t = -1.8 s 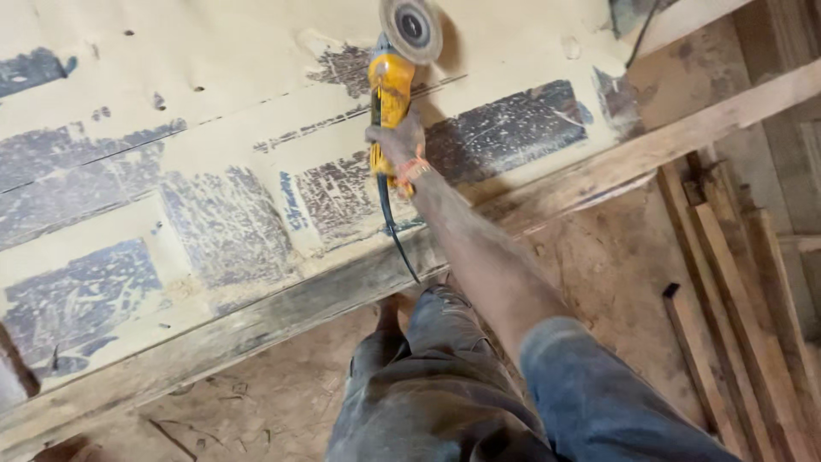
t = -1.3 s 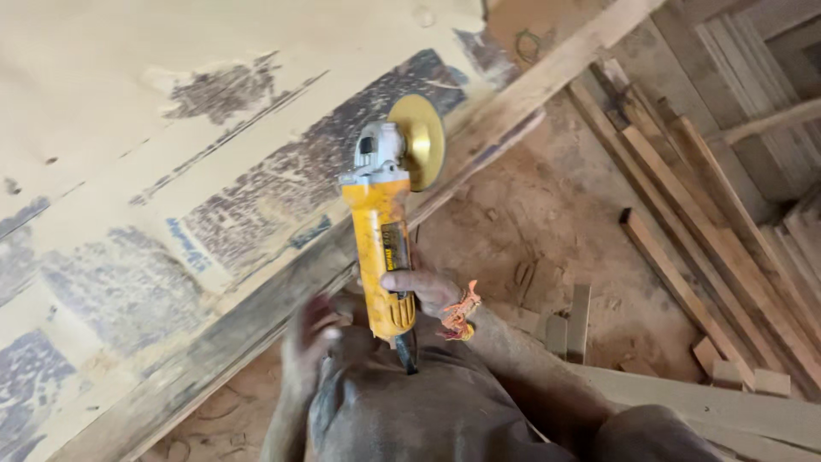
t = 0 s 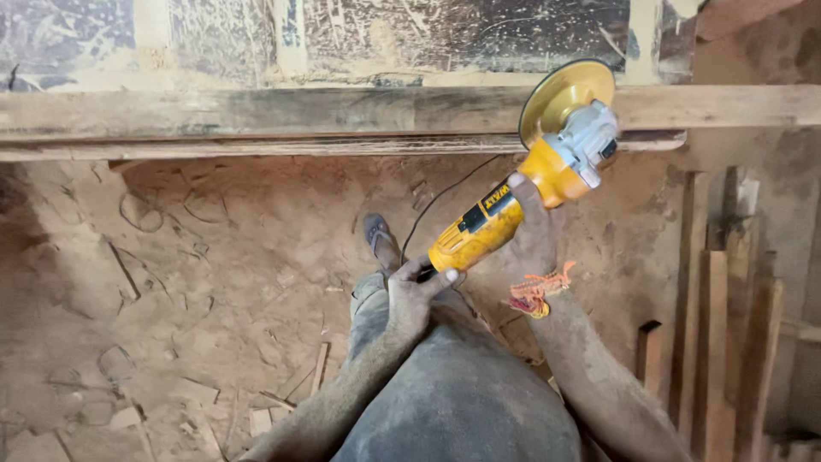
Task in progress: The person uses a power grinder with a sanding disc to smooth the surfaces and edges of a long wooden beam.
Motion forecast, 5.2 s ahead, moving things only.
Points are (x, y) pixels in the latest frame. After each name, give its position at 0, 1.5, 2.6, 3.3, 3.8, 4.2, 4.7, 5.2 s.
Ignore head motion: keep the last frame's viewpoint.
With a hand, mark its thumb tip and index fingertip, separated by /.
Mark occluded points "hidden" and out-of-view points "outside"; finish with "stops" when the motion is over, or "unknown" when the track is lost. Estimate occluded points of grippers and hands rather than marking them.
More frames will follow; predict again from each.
yellow angle grinder with sanding disc: (523, 193) (401, 200) (631, 197) (628, 207) (487, 204) (362, 211) (492, 210) (387, 205)
left hand: (454, 274)/(451, 257) (429, 252)/(437, 229) (640, 256)/(640, 244) (637, 272)/(630, 249) (507, 259)/(506, 238) (396, 255)/(408, 235) (516, 266)/(517, 247) (419, 257)/(429, 231)
right hand: (520, 182)/(529, 168) (377, 163)/(424, 138) (611, 157)/(648, 131) (617, 176)/(643, 151) (466, 171)/(496, 135) (325, 185)/(363, 136) (472, 172)/(512, 138) (353, 188)/(389, 132)

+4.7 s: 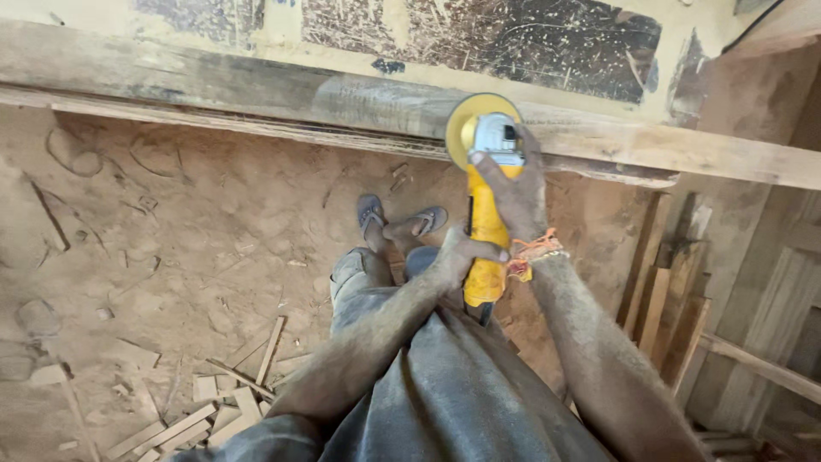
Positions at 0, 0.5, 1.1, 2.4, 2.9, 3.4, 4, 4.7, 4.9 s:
yellow angle grinder with sanding disc: (490, 199) (389, 182) (491, 204) (683, 216) (573, 202) (509, 191) (573, 198) (653, 210) (681, 217)
left hand: (502, 256)/(503, 237) (413, 238)/(424, 213) (504, 260)/(507, 225) (685, 269)/(680, 252) (586, 252)/(584, 231) (526, 239)/(533, 223) (580, 251)/(583, 229) (659, 261)/(660, 243) (683, 270)/(679, 255)
right hand: (475, 158)/(515, 128) (352, 158)/(394, 103) (469, 171)/(514, 129) (695, 178)/(717, 157) (558, 171)/(585, 131) (480, 158)/(509, 111) (556, 163)/(596, 122) (648, 173)/(684, 146) (682, 178)/(718, 153)

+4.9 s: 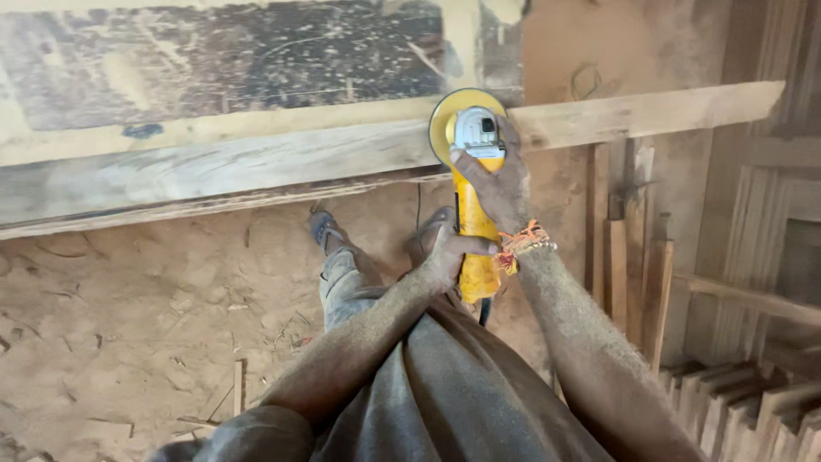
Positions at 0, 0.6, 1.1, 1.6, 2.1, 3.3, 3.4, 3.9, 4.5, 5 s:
yellow angle grinder with sanding disc: (476, 193) (517, 188) (421, 194) (292, 204) (213, 219) (464, 205) (481, 204) (553, 192) (549, 197) (428, 215)
left hand: (491, 248)/(494, 230) (529, 244)/(526, 218) (445, 249)/(442, 227) (332, 258)/(334, 231) (257, 266)/(262, 234) (480, 258)/(482, 248) (494, 258)/(495, 247) (566, 242)/(565, 227) (563, 250)/(560, 228) (463, 262)/(459, 236)
right hand: (454, 152)/(494, 115) (512, 150)/(544, 119) (399, 161)/(415, 118) (245, 179)/(251, 127) (140, 201)/(131, 142) (444, 170)/(460, 129) (463, 169)/(479, 130) (545, 150)/(566, 115) (537, 157)/(577, 121) (391, 198)/(419, 150)

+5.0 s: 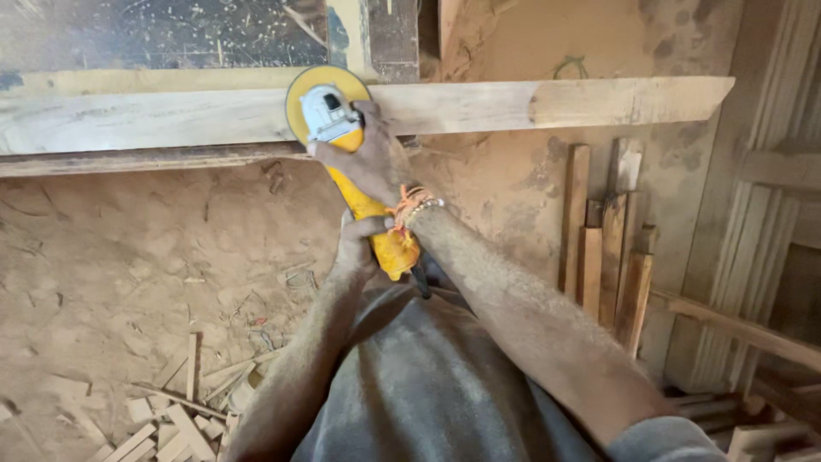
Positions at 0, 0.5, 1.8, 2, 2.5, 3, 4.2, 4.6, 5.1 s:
yellow angle grinder with sanding disc: (358, 173) (452, 182) (587, 159) (563, 153) (519, 156) (584, 149) (420, 156) (498, 167) (461, 170)
left hand: (390, 225)/(393, 199) (473, 236)/(482, 217) (595, 216)/(598, 203) (573, 211)/(576, 196) (534, 210)/(535, 193) (596, 203)/(595, 188) (435, 205)/(442, 188) (499, 221)/(500, 211) (468, 228)/(473, 203)
right hand: (315, 151)/(353, 105) (420, 152)/(451, 109) (586, 114)/(618, 88) (560, 111)/(592, 83) (495, 115)/(533, 75) (574, 104)/(612, 75) (390, 123)/(424, 82) (495, 129)/(529, 109) (446, 133)/(481, 108)

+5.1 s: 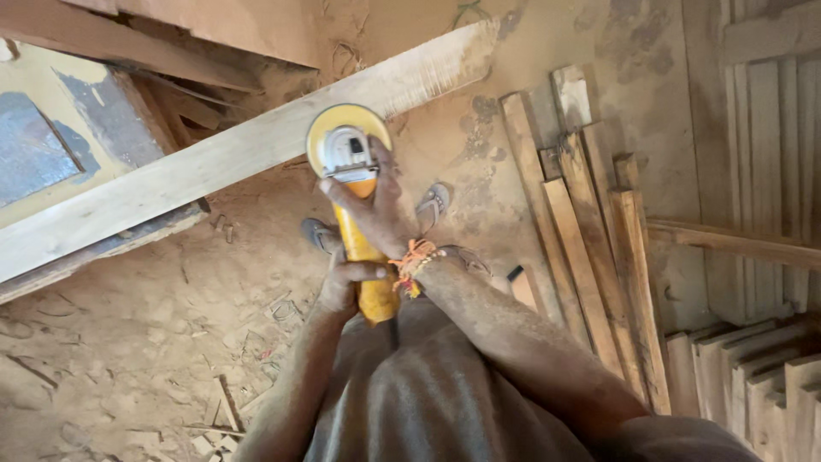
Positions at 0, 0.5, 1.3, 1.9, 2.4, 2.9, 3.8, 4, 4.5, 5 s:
yellow angle grinder with sanding disc: (361, 212) (421, 186) (439, 171) (462, 144) (479, 148) (420, 165) (344, 186) (348, 183) (321, 181) (200, 228)
left hand: (381, 272)/(390, 237) (430, 247)/(439, 225) (448, 230)/(455, 210) (471, 202)/(477, 183) (491, 209)/(495, 183) (447, 226)/(450, 196) (382, 239)/(386, 215) (386, 238)/(391, 210) (349, 239)/(350, 205) (244, 270)/(246, 242)
right hand: (328, 182)/(368, 136) (403, 149)/(446, 115) (425, 124)/(472, 94) (454, 91)/(501, 64) (475, 99)/(517, 70) (394, 125)/(406, 76) (314, 148)/(305, 105) (312, 146)/(314, 101) (297, 134)/(290, 95) (158, 202)/(141, 159)

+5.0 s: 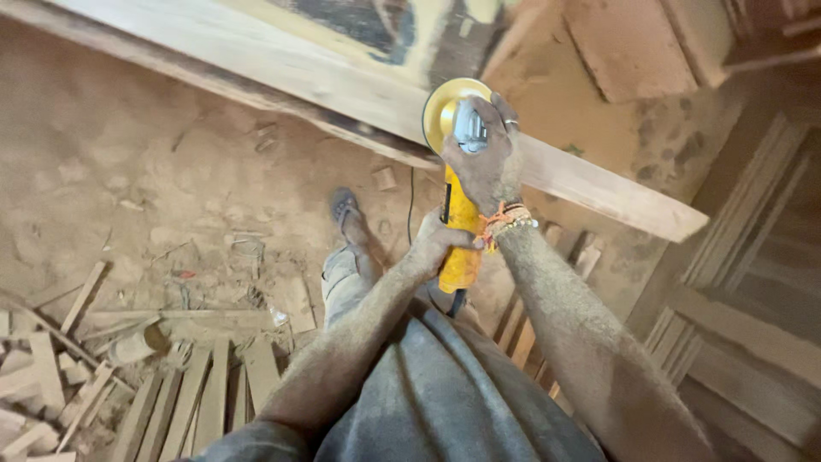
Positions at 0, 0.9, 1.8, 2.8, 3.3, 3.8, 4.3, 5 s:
yellow angle grinder with sanding disc: (463, 184) (405, 152) (213, 71) (165, 63) outside outside (167, 89) (248, 127)
left hand: (478, 244)/(479, 219) (423, 207)/(426, 188) (239, 131)/(252, 108) (192, 125)/(211, 101) outside/(32, 51) (22, 83)/(57, 64) (174, 150)/(201, 132) (251, 186)/(267, 172)
right hand: (451, 140)/(474, 100) (394, 105)/(411, 65) (177, 11)/outside (112, 12)/outside outside outside (128, 29)/(206, 10) (231, 82)/(290, 64)

